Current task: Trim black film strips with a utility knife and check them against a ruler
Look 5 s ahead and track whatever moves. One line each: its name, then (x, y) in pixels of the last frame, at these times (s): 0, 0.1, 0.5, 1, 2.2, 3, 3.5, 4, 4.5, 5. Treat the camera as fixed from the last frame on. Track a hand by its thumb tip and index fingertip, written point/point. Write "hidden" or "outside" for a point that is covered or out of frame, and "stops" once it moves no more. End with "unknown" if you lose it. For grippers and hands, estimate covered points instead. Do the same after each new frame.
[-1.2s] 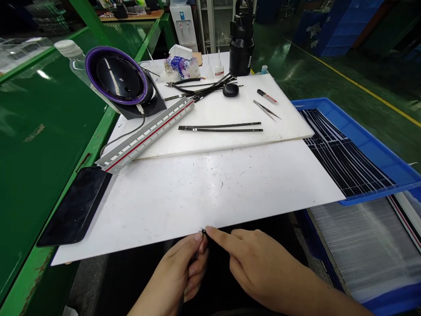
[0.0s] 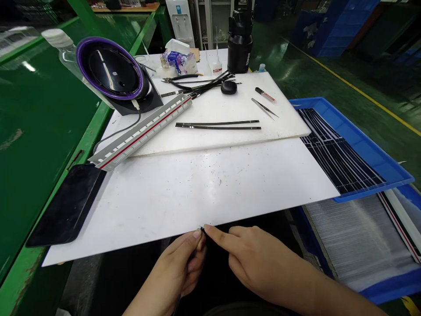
black film strip: (199, 241) (199, 242) (189, 262) (189, 264) (187, 263) (184, 265) (186, 280) (182, 265) (187, 259) (186, 257)
blue utility knife: hidden hidden hidden hidden hidden hidden (244, 252) (235, 251) hidden hidden
left hand: (200, 229)/(200, 253) (200, 228)/(200, 252) (202, 229)/(199, 252) (203, 229)/(200, 252) (200, 230)/(199, 252) (199, 229)/(197, 251) (196, 240)/(213, 252) (196, 231)/(199, 252) (197, 229)/(198, 252) (194, 230)/(195, 254)
right hand: (232, 252)/(204, 228) (232, 253)/(205, 228) (232, 254)/(205, 227) (230, 255)/(204, 228) (230, 254)/(205, 227) (231, 252)/(204, 228) (242, 259)/(224, 223) (236, 264)/(217, 231) (225, 256)/(202, 227) (225, 257)/(200, 230)

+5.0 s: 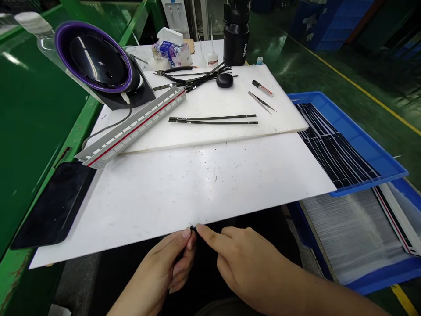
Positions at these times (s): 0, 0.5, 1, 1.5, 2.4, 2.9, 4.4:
black film strip: (181, 255) (180, 255) (179, 257) (180, 256) (194, 231) stops

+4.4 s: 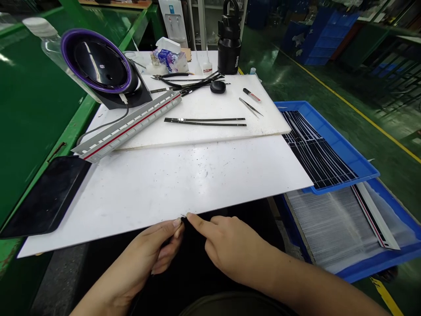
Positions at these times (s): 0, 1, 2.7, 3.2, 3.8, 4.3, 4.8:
black film strip: (182, 222) (183, 220) (145, 249) (163, 276) (136, 259) (146, 257) (153, 251)
blue utility knife: hidden hidden (240, 220) (221, 216) (223, 245) (223, 237) (226, 233)
left hand: (183, 217)/(179, 240) (182, 216)/(179, 238) (157, 243)/(152, 213) (175, 285)/(183, 274) (161, 259)/(159, 265) (173, 256)/(168, 264) (161, 228)/(165, 249)
right hand: (210, 238)/(188, 216) (211, 237)/(188, 215) (236, 225)/(236, 187) (217, 228)/(215, 185) (226, 248)/(210, 235) (224, 244)/(213, 232) (228, 241)/(214, 216)

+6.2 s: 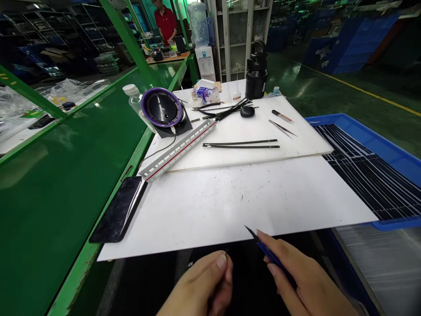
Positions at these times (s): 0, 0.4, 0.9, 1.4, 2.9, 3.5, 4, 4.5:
black film strip: (225, 256) (211, 264) (215, 260) (212, 267) (219, 252) (215, 268) (211, 268) (211, 268)
blue utility knife: (273, 257) (229, 246) hidden hidden hidden hidden hidden (224, 239)
left hand: (228, 255)/(231, 286) (218, 239)/(223, 264) (221, 239)/(223, 266) (220, 241)/(222, 267) (224, 242)/(221, 269) (226, 241)/(218, 271) (223, 243)/(222, 267) (218, 242)/(222, 266)
right hand: (273, 263)/(252, 233) (253, 270)/(227, 240) (250, 266)/(224, 239) (252, 267)/(226, 239) (254, 267)/(226, 239) (255, 268)/(228, 238) stops

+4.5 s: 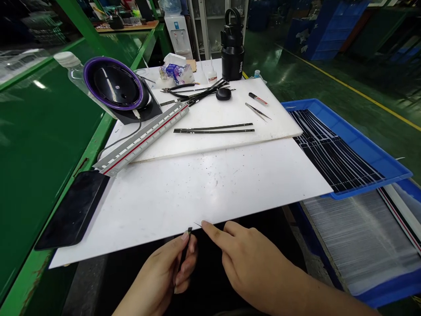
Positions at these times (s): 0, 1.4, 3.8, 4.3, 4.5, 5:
black film strip: (182, 257) (182, 254) hidden (264, 246) (246, 217) (235, 177)
blue utility knife: (200, 226) hidden (244, 185) stops
grey ruler-like bar with red stripe: (143, 138) (143, 138) (143, 138) (132, 145) (130, 147) (189, 173)
left hand: (190, 231)/(194, 253) (187, 233)/(205, 239) (121, 185)/(82, 160) (102, 175)/(91, 167) (72, 215)/(96, 205) (108, 245)/(123, 216)
right hand: (227, 250)/(202, 225) (253, 195)/(230, 169) unknown

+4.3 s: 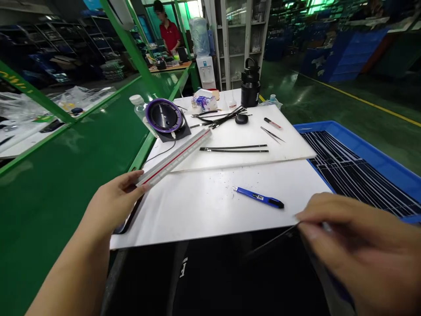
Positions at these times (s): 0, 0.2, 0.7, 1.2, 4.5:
black film strip: (273, 240) (260, 224) (252, 188) (246, 187) (220, 210)
grey ruler-like bar with red stripe: (175, 159) (178, 161) (217, 183) (221, 188) (217, 207)
left hand: (154, 179)/(145, 173) (140, 205)/(149, 201) (162, 229)/(168, 211) (166, 231)/(169, 215) unknown
right hand: (297, 218)/(297, 215) (318, 184)/(322, 178) (327, 158)/(333, 149) (311, 155)/(315, 149) (280, 171)/(257, 175)

